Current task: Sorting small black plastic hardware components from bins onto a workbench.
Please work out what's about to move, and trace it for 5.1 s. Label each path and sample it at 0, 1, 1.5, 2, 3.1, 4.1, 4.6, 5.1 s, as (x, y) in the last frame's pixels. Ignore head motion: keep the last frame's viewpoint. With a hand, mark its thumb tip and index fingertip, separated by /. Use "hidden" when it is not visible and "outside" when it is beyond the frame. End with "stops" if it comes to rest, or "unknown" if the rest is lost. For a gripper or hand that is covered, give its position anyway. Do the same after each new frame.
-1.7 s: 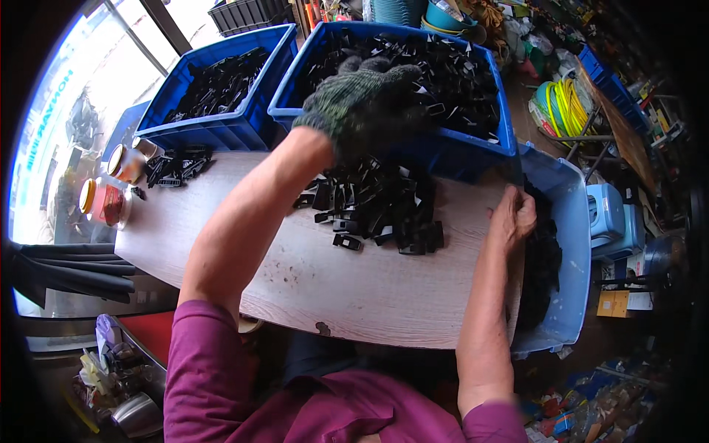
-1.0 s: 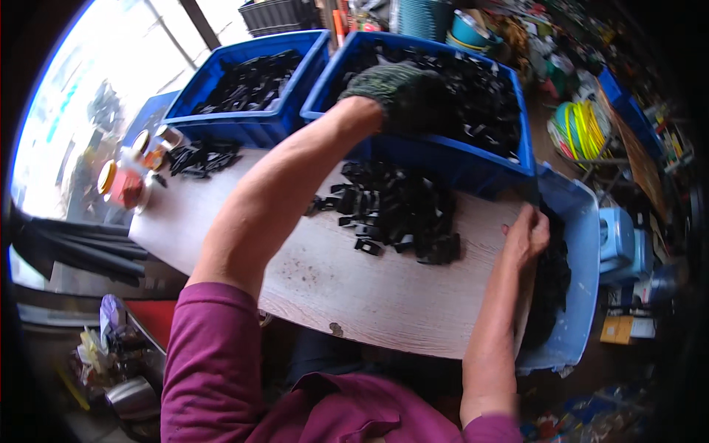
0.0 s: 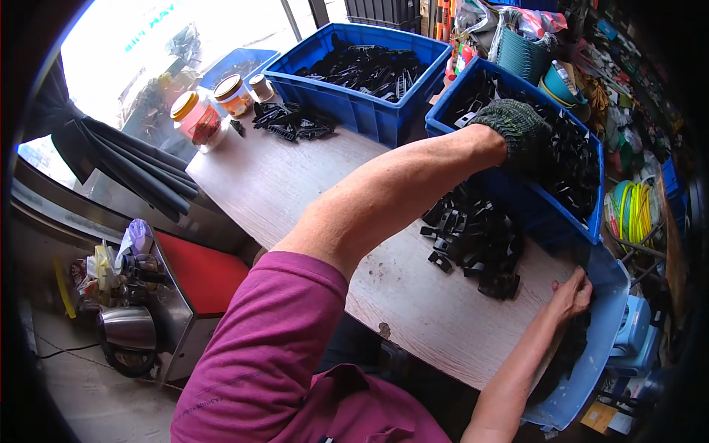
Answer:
handful of black plastic clips: (543, 161) (491, 239) (484, 244) (474, 221) hidden hidden hidden hidden
pile of long black plastic pieces: (292, 122) (292, 122) (292, 122) (292, 122) (292, 122) (292, 122) (292, 122) (319, 121)
small black plastic clip: hidden hidden (353, 209) hidden hidden (371, 256) (362, 263) (356, 261)
left hand: (542, 159)/(535, 147) (504, 230)/(524, 206) (490, 238)/(509, 213) (348, 203)/(350, 185) (380, 213)/(381, 200) (380, 229)/(391, 225) (361, 225)/(360, 208) (291, 105)/(273, 90)
right hand: (580, 267)/(577, 271) (578, 267)/(574, 270) (580, 267)/(575, 271) (581, 265)/(578, 270) (590, 261)/(586, 266) (390, 252)/(399, 245) (402, 247)/(402, 262) (407, 252)/(400, 269)

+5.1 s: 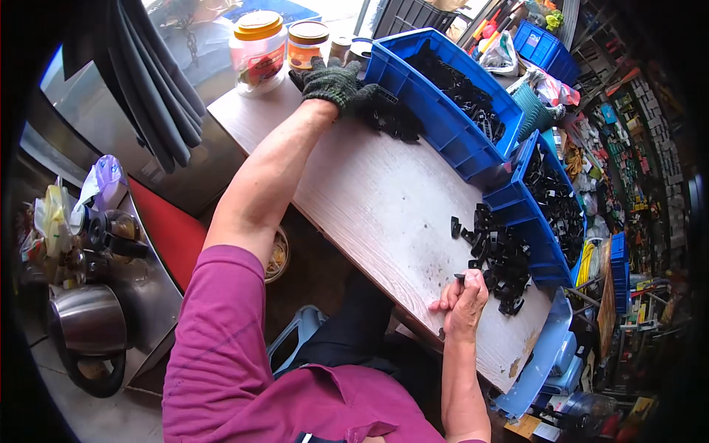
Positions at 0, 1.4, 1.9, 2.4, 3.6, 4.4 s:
small black plastic clip: (461, 277) (464, 274) (466, 274) (471, 277) (477, 289) hidden
long black plastic piece: (297, 79) hidden (312, 95) (396, 205) (462, 281) hidden
left hand: (373, 87)/(351, 60) (309, 107)/(321, 95) (309, 104)/(303, 92) (378, 204)/(378, 196) (453, 267)/(461, 252) (452, 237)/(458, 228)
right hand: (473, 271)/(460, 283) (476, 271)/(461, 279) (475, 268)/(461, 276) (482, 270)/(464, 270) (482, 278)/(469, 289) (532, 310)/(522, 307)

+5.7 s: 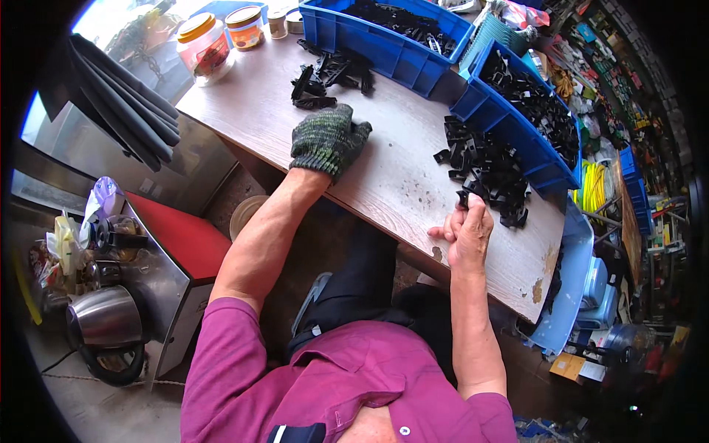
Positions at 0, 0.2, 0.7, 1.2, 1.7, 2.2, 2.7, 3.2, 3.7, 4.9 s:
small black plastic clip: (463, 198) (459, 197) (467, 201) (469, 209) (464, 209) (465, 214) (546, 227) hidden hidden hidden
long black plastic piece: (352, 120) (355, 122) (415, 174) (457, 209) (457, 211) (507, 218) (542, 223) hidden hidden hidden
small black plastic clip: (442, 156) (442, 156) (442, 156) (442, 156) (442, 156) (442, 156) (450, 169) (458, 183) (466, 197) (477, 206)
long black plastic piece: (316, 103) (316, 103) (316, 103) (316, 103) (316, 103) (316, 103) (316, 103) (316, 103) (316, 103) (437, 187)
left hand: (362, 128)/(345, 120) (361, 143)/(355, 132) (401, 172)/(398, 164) (440, 205)/(445, 198) (441, 206)/(448, 197) (452, 217)/(457, 197) (438, 162)/(443, 157) (459, 173)/(455, 173) (463, 197)/(462, 190) (423, 193)/(423, 176)
right hand: (478, 194)/(459, 210) (474, 193)/(458, 207) (479, 198)/(464, 208) (480, 202)/(469, 214) (478, 203)/(469, 218) (473, 210)/(469, 224) (556, 227)/(543, 234) (500, 205)/(497, 200) (471, 199)/(464, 195) (491, 199)/(479, 209)

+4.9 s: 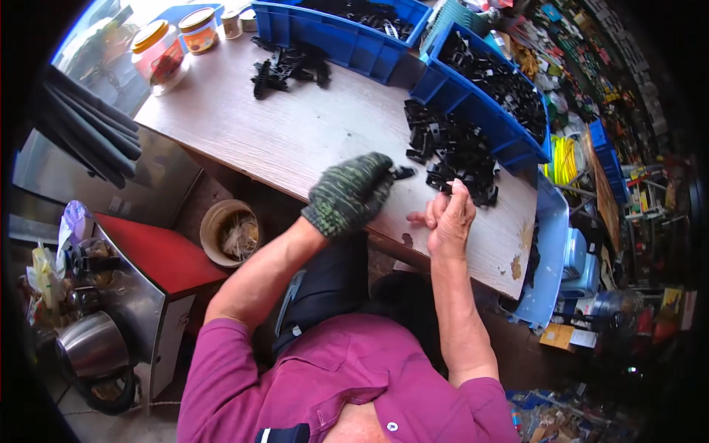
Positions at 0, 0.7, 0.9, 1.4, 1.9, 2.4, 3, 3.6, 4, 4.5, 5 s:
small black plastic clip: (445, 188) (503, 206) (515, 210) (538, 218) hidden hidden hidden hidden hidden hidden hidden
long black plastic piece: (401, 173) (487, 196) (502, 201) (532, 212) hidden hidden hidden hidden hidden hidden hidden
small black plastic clip: (417, 156) (417, 156) (417, 156) (423, 169) (430, 182) (436, 194) (444, 196) (448, 196) stops
long black plastic piece: (261, 80) (261, 80) (261, 80) (261, 80) (261, 80) (261, 80) (254, 80) (247, 80) (281, 104) (338, 148) (434, 206)
left hand: (387, 180)/(386, 163) (429, 191)/(428, 176) (433, 197)/(434, 181) (414, 159)/(421, 152) (437, 180)/(434, 174) (417, 192)/(416, 167) (268, 80)/(260, 77) (241, 86)/(233, 88) (275, 114)/(272, 98) (326, 150)/(321, 139) (415, 205)/(418, 192)
right hand: (459, 180)/(447, 191) (451, 184)/(444, 203) (454, 186)/(448, 204) (550, 218)/(541, 220) (454, 183)/(446, 179) (447, 186)/(436, 201) (454, 188)/(441, 202) (457, 188)/(443, 201) (459, 186)/(445, 203) (457, 187)/(446, 200) (462, 191)/(449, 201)

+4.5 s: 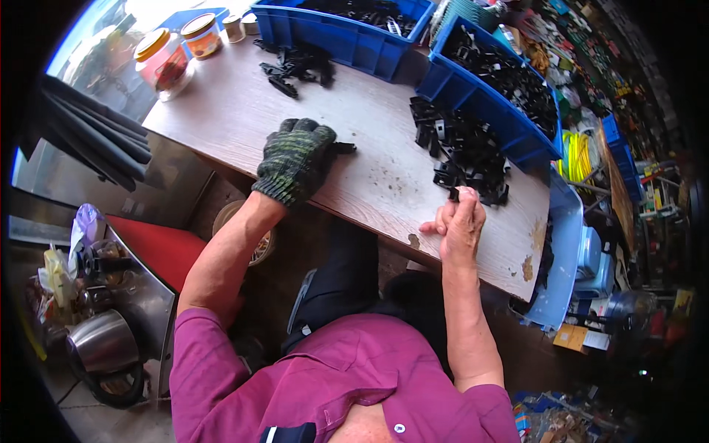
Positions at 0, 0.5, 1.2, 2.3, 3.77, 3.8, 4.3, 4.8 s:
long black plastic piece: (343, 148) (441, 206) hidden hidden hidden hidden hidden hidden
small black plastic clip: hidden hidden hidden (500, 208) (456, 205) (456, 206) (458, 206) (469, 203)
long black plastic piece: (282, 86) (282, 86) (282, 86) (282, 86) hidden hidden (295, 108) (426, 195)
left hand: (332, 151)/(327, 139) (423, 205)/(426, 192) (447, 202)/(450, 184) (458, 216)/(455, 197) (295, 94)/(291, 85) (295, 93)/(291, 85) (298, 112)/(286, 107) (414, 200)/(411, 187)
right hand: (466, 186)/(455, 200) (471, 191)/(458, 201) (470, 197)/(461, 211) (506, 192)/(505, 196) (470, 193)/(462, 208) (470, 192)/(462, 208) (472, 194)/(463, 208) (485, 195)/(469, 216)

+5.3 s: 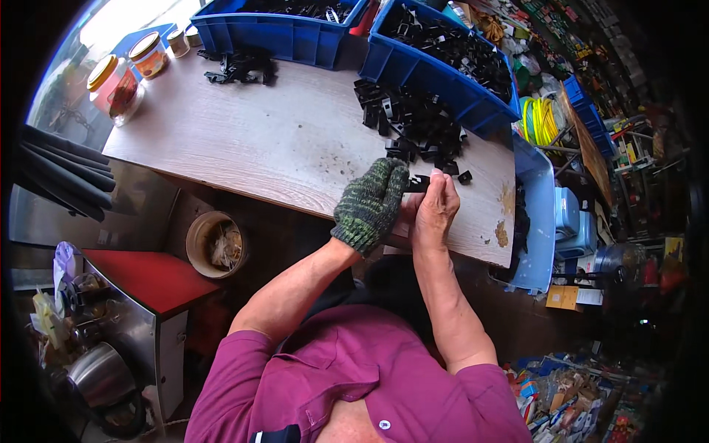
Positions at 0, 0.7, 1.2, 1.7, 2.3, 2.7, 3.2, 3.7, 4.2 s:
small black plastic clip: (423, 183) (508, 186) hidden hidden hidden hidden hidden hidden hidden
long black plastic piece: (413, 186) (499, 184) hidden hidden hidden hidden hidden hidden hidden
small black plastic clip: (465, 177) (465, 177) (467, 174) (430, 178) (405, 183) (411, 180) (406, 179) (420, 178) (425, 185)
long black plastic piece: hidden hidden hidden hidden hidden hidden (267, 96) (369, 163) (414, 189)
left hand: (401, 180)/(400, 171) (416, 188)/(413, 173) (421, 192)/(418, 175) (437, 194)/(427, 175) (314, 129)/(317, 111) (231, 88)/(232, 80) (274, 103)/(266, 82) (357, 167)/(354, 157) (401, 186)/(399, 180)
right hand: (437, 172)/(428, 186) (517, 179)/(513, 179) (463, 177)/(470, 169) (442, 173)/(438, 178) (419, 169)/(414, 185) (427, 170)/(420, 186) (425, 168)/(418, 186) (439, 169)/(422, 183) (441, 178)/(425, 184)

